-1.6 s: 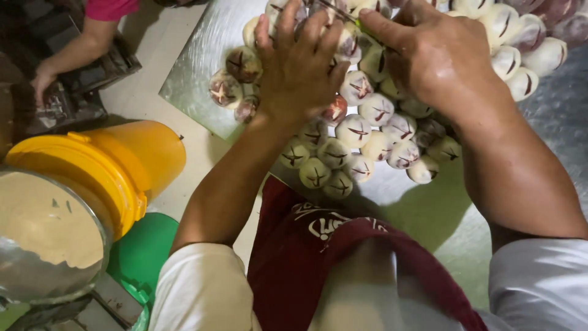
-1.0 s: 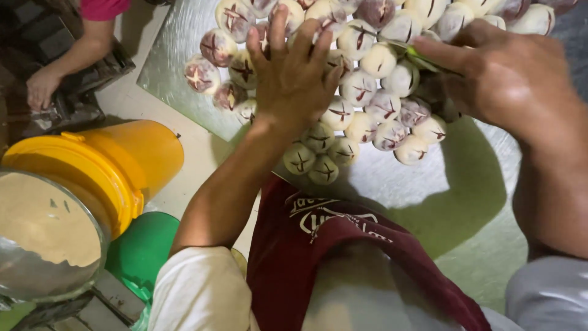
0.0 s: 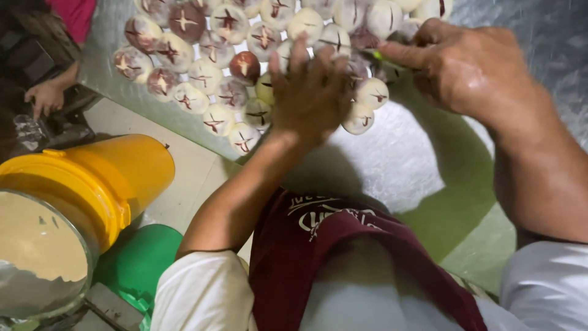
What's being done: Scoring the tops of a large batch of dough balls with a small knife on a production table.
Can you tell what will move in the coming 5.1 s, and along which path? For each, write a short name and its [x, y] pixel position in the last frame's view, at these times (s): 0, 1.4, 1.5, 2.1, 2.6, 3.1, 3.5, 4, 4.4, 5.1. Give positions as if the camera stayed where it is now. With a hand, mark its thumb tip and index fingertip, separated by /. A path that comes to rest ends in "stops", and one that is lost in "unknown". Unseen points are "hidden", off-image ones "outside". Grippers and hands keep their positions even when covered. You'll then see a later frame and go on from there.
small green-handled knife: [378, 55] outside outside outside outside [375, 4] [397, 26] [461, 41] [459, 54] outside
left hand: [355, 83]/[336, 60] [238, 10]/outside outside outside [280, 20]/outside [323, 38]/[310, 3] [362, 49]/[354, 26] [379, 56]/[382, 23] [409, 89]/[410, 40] outside
right hand: [408, 72]/[384, 46] [372, 8]/outside outside outside [378, 9]/outside [407, 35]/outside [431, 46]/[405, 19] [496, 64]/[475, 35] [494, 84]/[473, 46] outside

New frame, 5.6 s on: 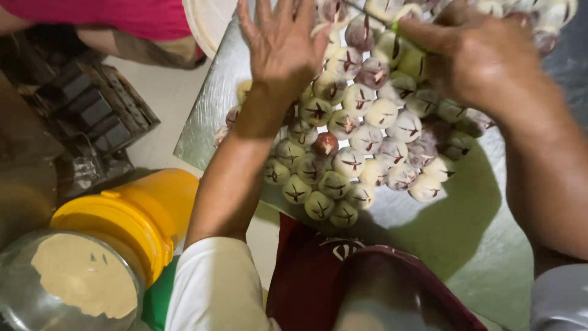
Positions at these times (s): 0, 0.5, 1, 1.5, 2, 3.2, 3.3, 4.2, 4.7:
small green-handled knife: [395, 27] [409, 40] [425, 58] [463, 77] [481, 85] [580, 136] outside [514, 147] [459, 26]
left hand: [329, 26]/outside [367, 56]/[354, 26] [409, 96]/[398, 64] [442, 99]/[434, 74] [461, 117]/[461, 85] [476, 130]/[501, 101] [477, 138]/[491, 109] [338, 166]/[333, 142] [312, 39]/[302, 3]
right hand: [428, 61]/[399, 24] [454, 79]/[420, 34] [466, 88]/[434, 52] [497, 98]/[472, 74] [510, 114]/[491, 82] outside outside [497, 160]/[508, 149] [459, 68]/[472, 7]

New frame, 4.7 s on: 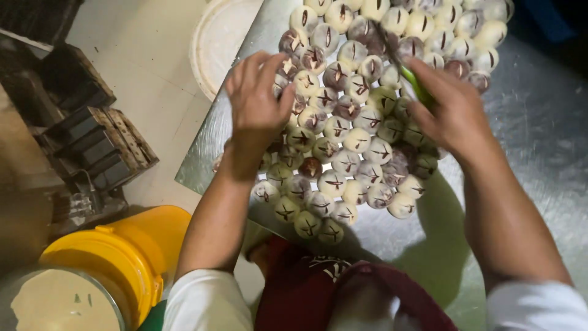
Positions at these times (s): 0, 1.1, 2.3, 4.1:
small green-handled knife: [405, 72] [386, 66] [425, 88] [521, 181]
left hand: [292, 82]/[284, 56] [340, 72]/[331, 41] [404, 103]/[403, 83] [439, 178]/[439, 150]
right hand: [411, 103]/[411, 58] [409, 87]/[382, 56] [449, 116]/[430, 81] [510, 200]/[521, 175]

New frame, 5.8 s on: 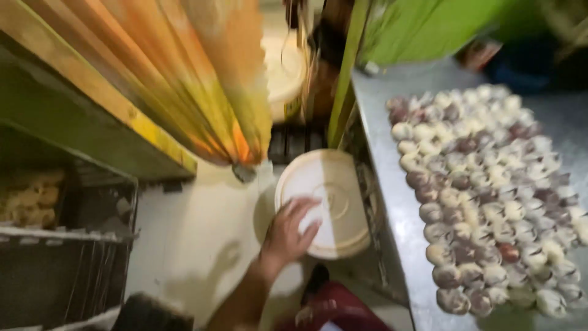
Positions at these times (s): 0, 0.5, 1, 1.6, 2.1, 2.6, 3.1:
small green-handled knife: hidden [343, 220] [358, 237] [397, 176] [398, 169] [398, 173] [435, 165]
left hand: [317, 227]/[320, 208] [269, 158]/[276, 145] [330, 128]/[342, 119] [412, 106]/[418, 99] [407, 141]/[414, 141] [415, 149]/[419, 148] [443, 147]/[450, 145]

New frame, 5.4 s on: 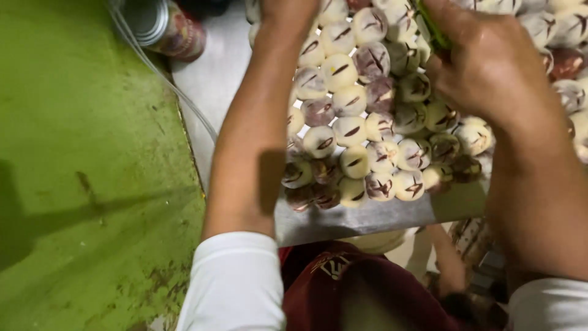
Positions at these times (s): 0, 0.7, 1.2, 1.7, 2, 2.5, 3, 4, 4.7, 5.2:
small green-handled knife: [423, 14] [358, 36] [391, 86] [381, 116] [393, 148] [396, 182] [408, 210] [339, 208] [368, 205] [350, 160]
right hand: [424, 54]/outside [381, 86]/[365, 21] [406, 122]/[390, 70] [402, 155]/[387, 105] [417, 181]/[400, 136] [413, 217]/[402, 172] [424, 241]/[410, 205] [359, 240]/[346, 206] [382, 231]/[368, 198] [372, 190]/[354, 153]

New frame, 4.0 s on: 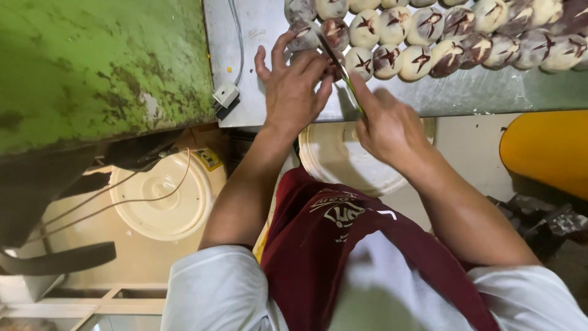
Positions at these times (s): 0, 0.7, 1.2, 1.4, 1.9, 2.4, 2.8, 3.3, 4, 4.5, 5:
small green-handled knife: [348, 81] [378, 69] [368, 9] [366, 13] outside outside outside outside [328, 85] [342, 75] [328, 34]
left hand: [330, 75]/[326, 66] [333, 27]/[327, 20] outside outside outside outside outside outside [307, 81]/[301, 65] [303, 53]/[293, 34] [300, 19]/[294, 2]
right hand: [363, 122]/[356, 75] [389, 102]/[381, 57] [385, 50]/outside [385, 56]/[373, 12] [386, 29]/outside outside outside outside [346, 123]/[332, 75] [360, 115]/[346, 65] [344, 82]/[329, 24]

